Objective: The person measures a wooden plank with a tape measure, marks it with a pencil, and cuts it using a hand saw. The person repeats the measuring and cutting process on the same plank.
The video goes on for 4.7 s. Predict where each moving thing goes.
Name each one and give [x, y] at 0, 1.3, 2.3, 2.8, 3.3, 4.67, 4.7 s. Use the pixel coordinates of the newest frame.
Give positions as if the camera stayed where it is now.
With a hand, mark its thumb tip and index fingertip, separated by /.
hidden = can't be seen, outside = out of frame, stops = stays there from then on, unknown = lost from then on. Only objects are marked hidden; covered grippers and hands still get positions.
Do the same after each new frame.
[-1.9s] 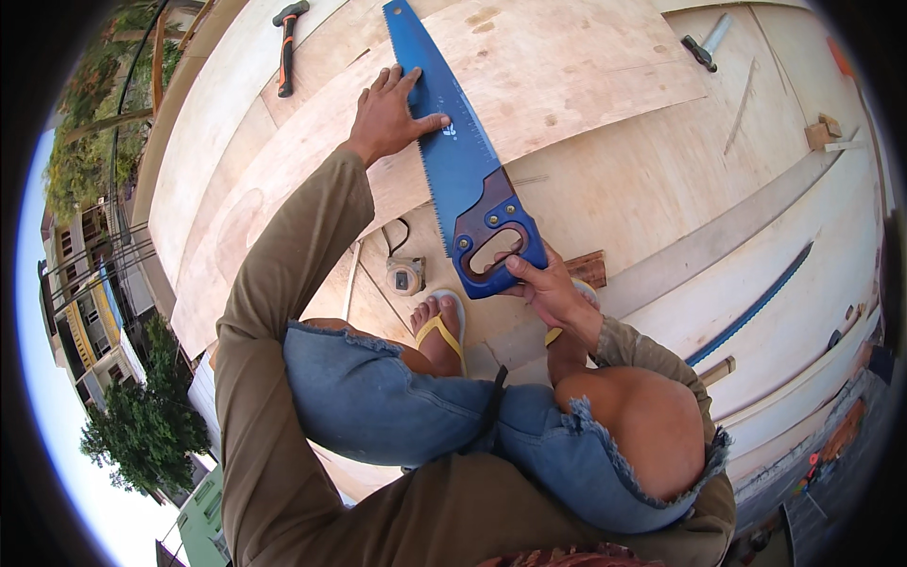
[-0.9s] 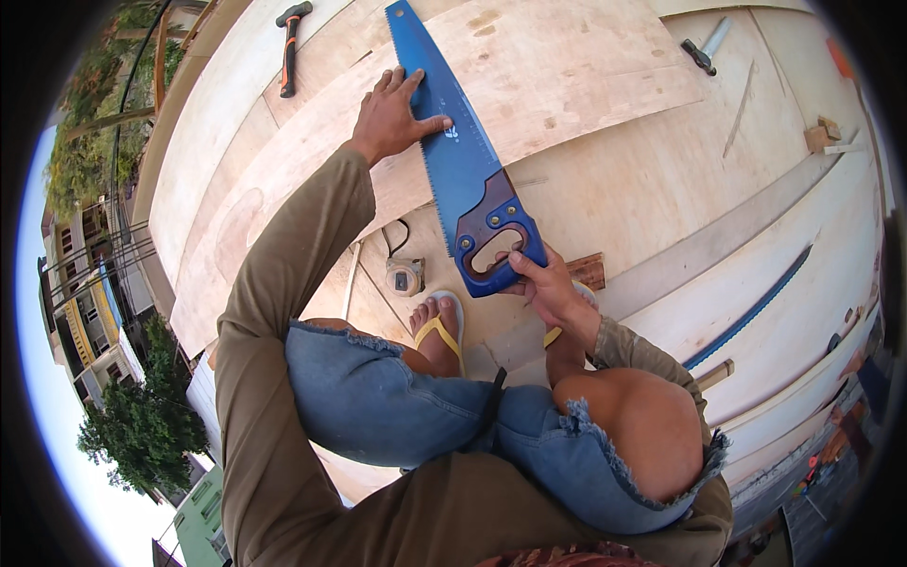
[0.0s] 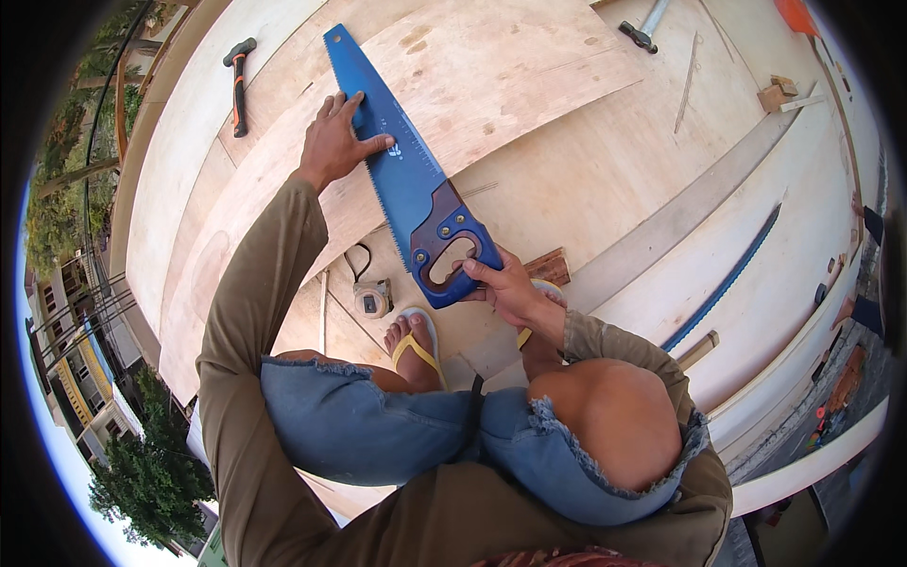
left hand: [392, 143]/[357, 94] [369, 150]/[351, 92] [369, 152]/[350, 115] [384, 151]/[359, 106] [384, 131]/[361, 99] [300, 540]/[287, 492] outside/[332, 505]
right hand: [468, 262]/[461, 249] [548, 263]/[543, 246] [642, 351]/[647, 356] [649, 312]/[674, 299] [628, 292]/[649, 269] [819, 508]/[815, 490] unknown

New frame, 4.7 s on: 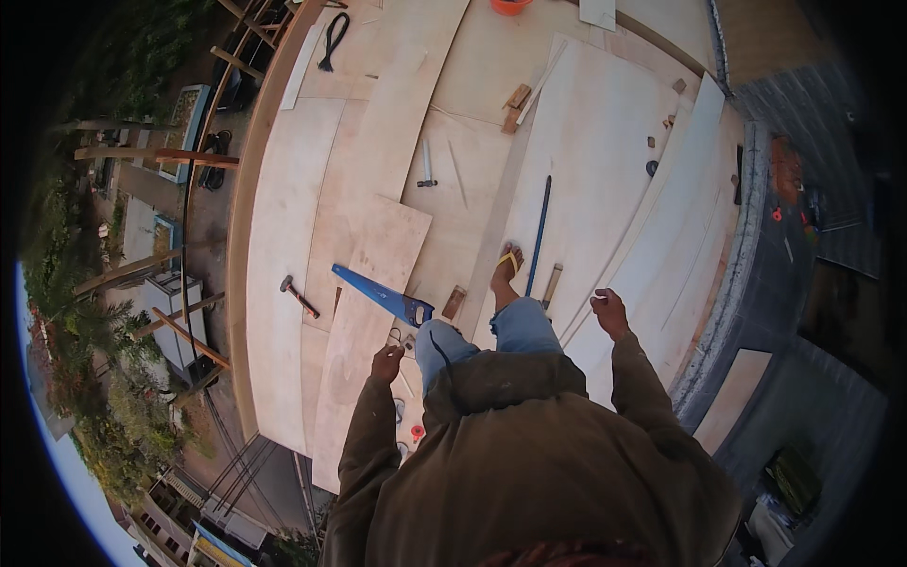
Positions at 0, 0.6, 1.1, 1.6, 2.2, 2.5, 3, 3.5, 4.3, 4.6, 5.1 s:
thin metal nail: hidden hidden hidden hidden hidden hidden hidden outside [376, 111] [331, 181] [401, 312]
left hand: [401, 349]/[399, 350] [424, 271]/[417, 277] [387, 56]/[377, 65] [473, 76]/[467, 93] [511, 5]/[509, 16] [518, 8]/[515, 20] [541, 45]/[540, 60] [589, 207]/[592, 218] [559, 272]/[565, 278] [469, 307]/[469, 323] [419, 373]/[419, 374]
right hand: [590, 301]/[595, 294] [592, 189]/[597, 185] [597, 128]/[604, 133] outside [504, 7]/[506, 5] outside outside outside [446, 98]/[430, 96] [344, 177]/[346, 179] [402, 314]/[407, 307]

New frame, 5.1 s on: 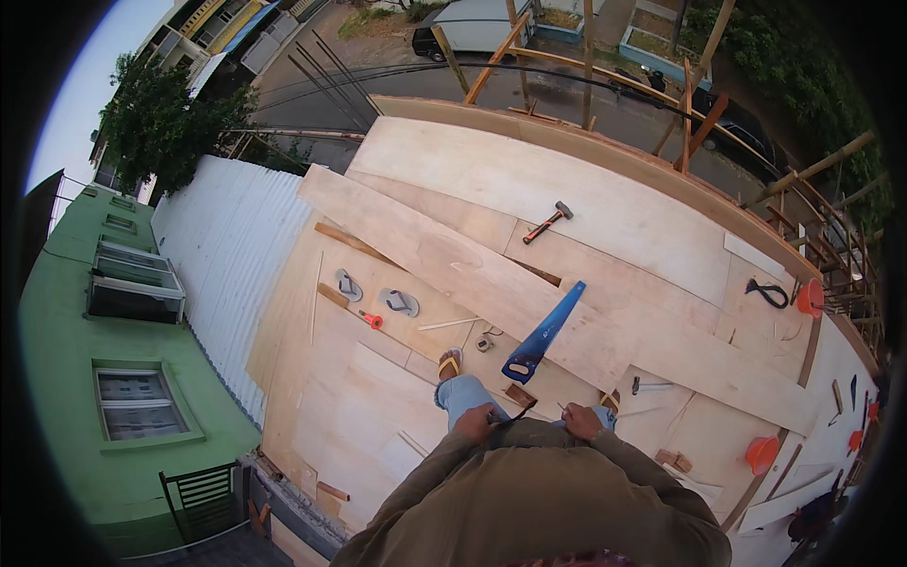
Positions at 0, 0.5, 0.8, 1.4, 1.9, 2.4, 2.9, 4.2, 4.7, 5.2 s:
thin metal nail: [561, 407] hidden hidden hidden hidden [535, 390] stops
left hand: [500, 424]/[495, 418] [388, 419]/[384, 417] [363, 407]/[359, 404] [481, 324]/[484, 322] [556, 316]/[568, 304] stops
right hand: [561, 411]/[564, 412] [445, 445]/[450, 451] [418, 435]/[419, 442] [531, 387]/[530, 394] [522, 376]/[523, 385] [530, 377]/[527, 385] stops

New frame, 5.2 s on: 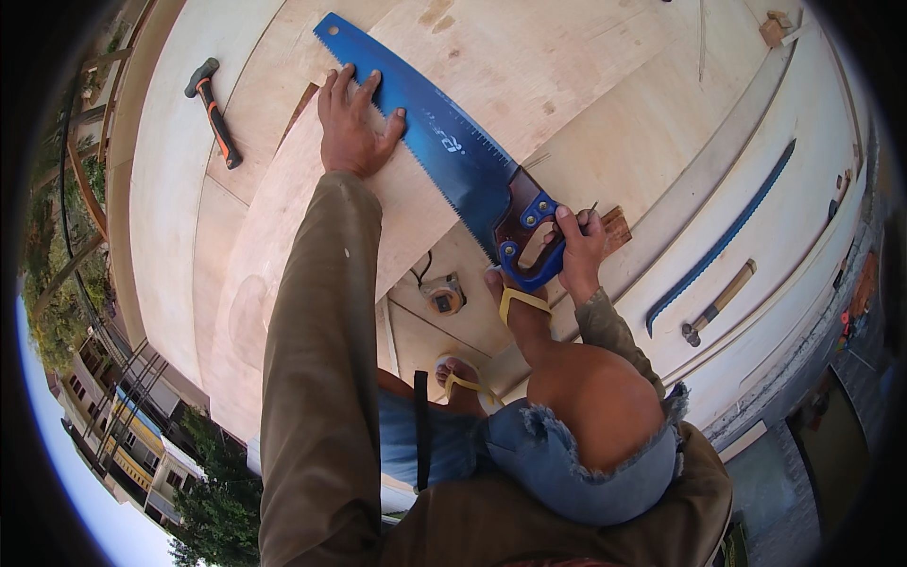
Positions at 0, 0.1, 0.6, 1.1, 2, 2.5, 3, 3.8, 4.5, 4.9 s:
blue hand saw: [452, 156] [455, 153] [452, 148] [448, 156] [453, 156] [457, 149] [454, 145] [461, 145] [463, 147] [684, 166]
thin metal nail: [591, 208] [592, 209] [591, 209] [585, 214] [592, 211] [482, 84] [385, 29] [506, 142] hidden hidden
left hand: [399, 112]/[379, 73] [402, 112]/[380, 74] [401, 111]/[383, 73] [399, 108]/[380, 72] [416, 119]/[381, 73] [424, 121]/[383, 74] [427, 120]/[385, 73] [428, 117]/[387, 70] [403, 106]/[366, 71] [422, 237]/[413, 223]
right hand: [562, 206]/[577, 222] [563, 207]/[578, 223] [564, 208]/[577, 223] [555, 216]/[569, 231] [562, 211]/[575, 224] [511, 95]/[497, 86] [393, 28]/[397, 28] [515, 143]/[518, 144] [545, 216]/[558, 213] [682, 217]/[666, 223]

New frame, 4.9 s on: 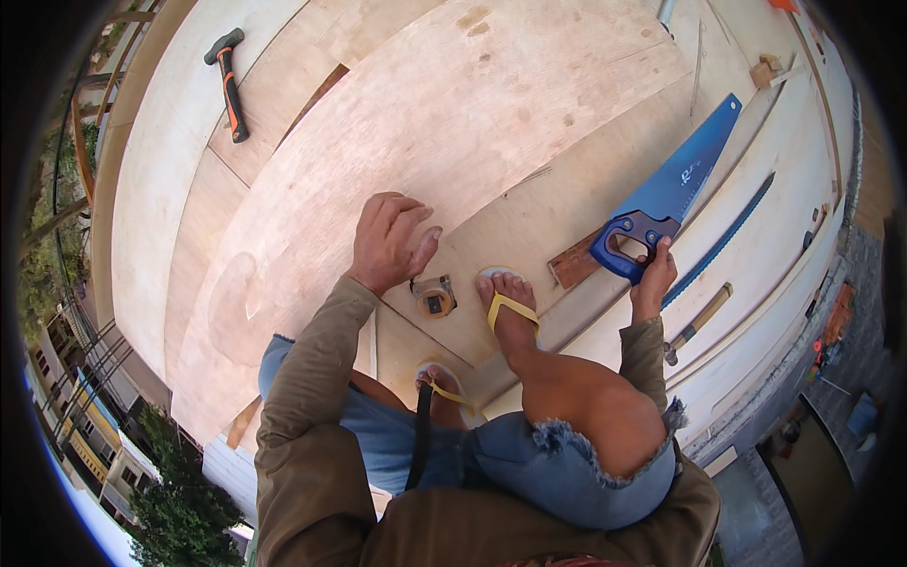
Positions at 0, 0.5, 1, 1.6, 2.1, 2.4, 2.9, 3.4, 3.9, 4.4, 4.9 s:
blue hand saw: [672, 190] [660, 211] stops
tape measure: [435, 296] [439, 295] [508, 277] [425, 289] [390, 319] [393, 303] [398, 301] [397, 303] [403, 300] [399, 281] [309, 165]
thin metal nail: hidden [690, 250] [543, 221] [663, 103] [701, 61] [700, 61] [697, 59] [694, 57] [692, 58] [708, 37] outside
left hand: [427, 230]/[422, 214] [441, 327]/[445, 275] [501, 293]/[504, 253] [426, 295]/[410, 271] [386, 300]/[380, 307] [392, 288]/[382, 298] [402, 276]/[384, 287] [400, 278]/[383, 285] [399, 277]/[382, 283] [403, 255]/[402, 254] [324, 142]/[320, 159]
right hand: [667, 236]/[652, 242] [694, 265]/[686, 251] [523, 243]/[521, 246] [624, 106]/[641, 117] [676, 63]/[685, 74] [675, 61]/[683, 76] [673, 58]/[679, 73] [671, 58]/[677, 70] [672, 60]/[678, 71] [680, 31]/[688, 49] outside

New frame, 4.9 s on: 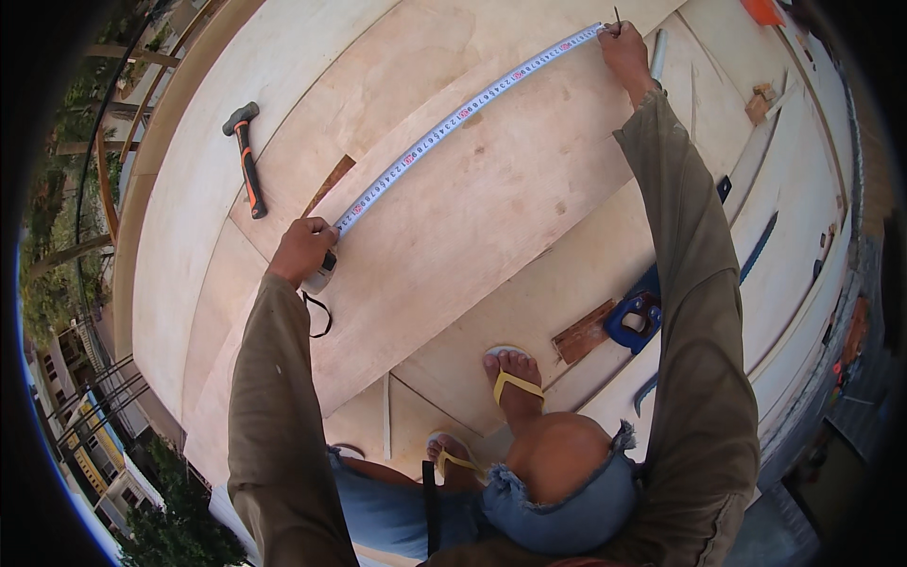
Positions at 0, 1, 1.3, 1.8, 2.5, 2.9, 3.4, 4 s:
blue hand saw: [645, 293] [645, 293] [645, 293] [645, 293] [667, 270] [677, 269] [520, 249] [483, 258]
tape measure: [320, 265] [316, 242] [323, 263] [434, 387] [445, 381] [452, 397] stops
thin metal nail: [616, 17] [587, 15] [630, 8] [681, 223] [686, 296] [685, 327] hidden hidden
left hand: [336, 230]/[333, 245] [325, 216]/[323, 215] [335, 232]/[334, 239] [464, 379]/[451, 375] [453, 383]/[429, 338] [463, 366]/[453, 336] [395, 187]/[374, 170] [408, 149]/[379, 119]
right hand: [598, 27]/[608, 32] [573, 31]/[585, 29] [603, 17]/[618, 23] [642, 219]/[658, 230] [647, 319]/[657, 327] [660, 320]/[670, 329] [586, 352]/[611, 355] [559, 318]/[579, 314]

